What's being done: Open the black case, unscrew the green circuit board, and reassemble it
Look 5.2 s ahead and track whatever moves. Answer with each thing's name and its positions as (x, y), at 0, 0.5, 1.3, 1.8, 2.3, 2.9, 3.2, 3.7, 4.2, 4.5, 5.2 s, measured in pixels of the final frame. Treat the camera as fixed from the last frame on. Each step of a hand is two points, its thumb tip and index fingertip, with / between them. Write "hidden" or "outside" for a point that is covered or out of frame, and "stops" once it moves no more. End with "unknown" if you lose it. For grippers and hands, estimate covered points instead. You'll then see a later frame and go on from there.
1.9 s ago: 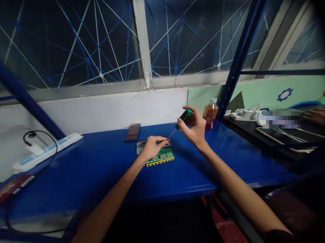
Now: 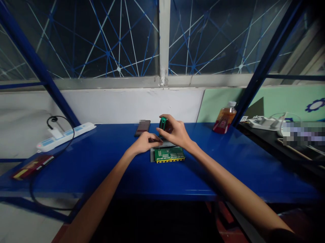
green and black screwdriver: (162, 126) (162, 126) (161, 127) (163, 127) (161, 127) (162, 127) (160, 126) (160, 127) (157, 122) (154, 117) (158, 120)

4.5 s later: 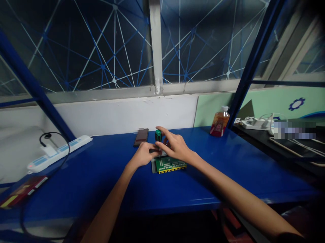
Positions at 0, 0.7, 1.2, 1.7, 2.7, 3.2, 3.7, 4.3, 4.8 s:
green and black screwdriver: (158, 137) (160, 139) (160, 139) (161, 138) (188, 128) (190, 141) stops
green circuit board with yellow ports: (170, 164) (170, 164) (170, 164) (170, 163) (172, 162) (173, 162) (172, 159) (170, 158) (168, 151)
black case: (161, 155) (159, 155) (161, 155) (162, 154) (168, 149) (168, 149) (168, 149) (168, 149) (166, 158)
left hand: (161, 153)/(162, 153) (161, 154)/(162, 156) (161, 154)/(164, 155) (161, 153)/(163, 157) (169, 163)/(169, 156) (173, 173)/(174, 153) (171, 167)/(171, 156) (170, 163)/(170, 158) (154, 156)/(153, 153)
right hand: (159, 143)/(157, 128) (160, 144)/(157, 128) (161, 144)/(157, 128) (159, 144)/(159, 128) (186, 129)/(187, 118) (186, 142)/(187, 135) (183, 137)/(183, 134) (183, 162)/(179, 157) (180, 155)/(185, 157)

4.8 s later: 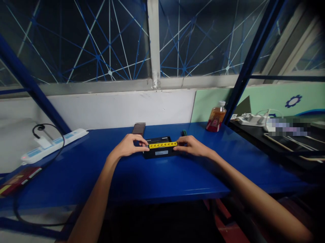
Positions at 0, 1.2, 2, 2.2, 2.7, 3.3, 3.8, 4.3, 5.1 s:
green circuit board with yellow ports: (162, 144) (159, 142) (159, 143) (158, 142) (156, 149) (162, 155) (161, 152) stops
black case: (160, 151) (159, 149) (159, 149) (158, 148) (159, 154) (167, 160) (166, 157) (165, 156) (166, 154)
left hand: (149, 149)/(148, 147) (146, 146)/(145, 146) (147, 146)/(147, 144) (147, 142)/(149, 139) (152, 149)/(152, 147) (160, 149)/(156, 150) (160, 150)/(155, 155) (160, 148)/(157, 149) (159, 147)/(155, 150)
right hand: (175, 148)/(179, 150) (167, 152)/(176, 149) (168, 154)/(177, 151) (168, 152)/(177, 149) (173, 149)/(174, 146) (168, 152)/(174, 143) (165, 154)/(172, 137) (169, 148)/(173, 143) (172, 143)/(173, 139)

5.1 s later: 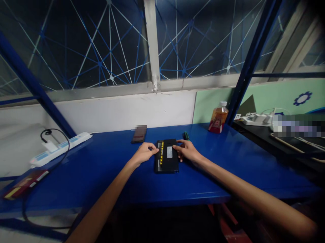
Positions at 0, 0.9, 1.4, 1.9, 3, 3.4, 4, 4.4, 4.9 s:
right hand: (173, 146)/(175, 141) (173, 147)/(174, 143) (172, 148)/(171, 145) (168, 145)/(172, 142) (167, 150)/(173, 153) (168, 150)/(173, 153) (168, 150)/(173, 154) (166, 150)/(175, 157) (167, 151)/(176, 157)

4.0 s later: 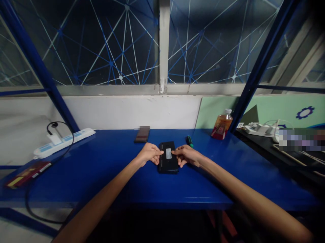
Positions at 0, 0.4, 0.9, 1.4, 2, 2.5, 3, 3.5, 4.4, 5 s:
green and black screwdriver: (190, 142) (190, 142) (190, 142) (190, 142) (190, 142) (190, 142) (190, 142) (190, 141) (189, 131) (190, 130)
black case: (168, 157) (168, 158) (167, 157) (166, 157) (160, 158) (160, 154) (157, 154) (160, 155) (160, 156) (158, 157)
left hand: (166, 152)/(160, 154) (166, 152)/(160, 155) (165, 151)/(160, 149) (164, 151)/(160, 148) (164, 153)/(158, 147) (167, 159)/(160, 147) (159, 160)/(162, 146) (166, 164)/(167, 148) (172, 165)/(171, 152) (178, 154)/(174, 150)
right hand: (171, 153)/(176, 156) (170, 152)/(178, 159) (170, 153)/(178, 160) (171, 155)/(178, 160) (170, 157)/(173, 164) (173, 156)/(170, 160) (180, 142)/(179, 144) (185, 143)/(191, 142) (189, 130)/(191, 128) (190, 128)/(192, 126)

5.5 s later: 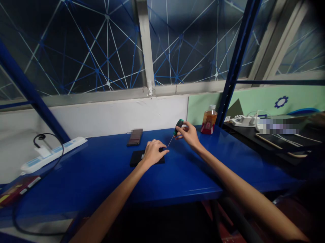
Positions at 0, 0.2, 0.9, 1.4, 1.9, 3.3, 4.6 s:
black case: (147, 158) (147, 158) (147, 157) (147, 158) (148, 158) (147, 158) (154, 149)
left hand: (169, 150)/(167, 148) (168, 149)/(167, 149) (168, 150)/(167, 149) (167, 147)/(167, 149) (167, 146)/(167, 149) (168, 146)/(170, 147) (162, 153)/(163, 135)
right hand: (176, 126)/(179, 125) (176, 127)/(179, 125) (177, 127)/(179, 123) (178, 126)/(180, 122) (179, 125)/(182, 122) (179, 127)/(182, 122) (182, 123)/(187, 121)

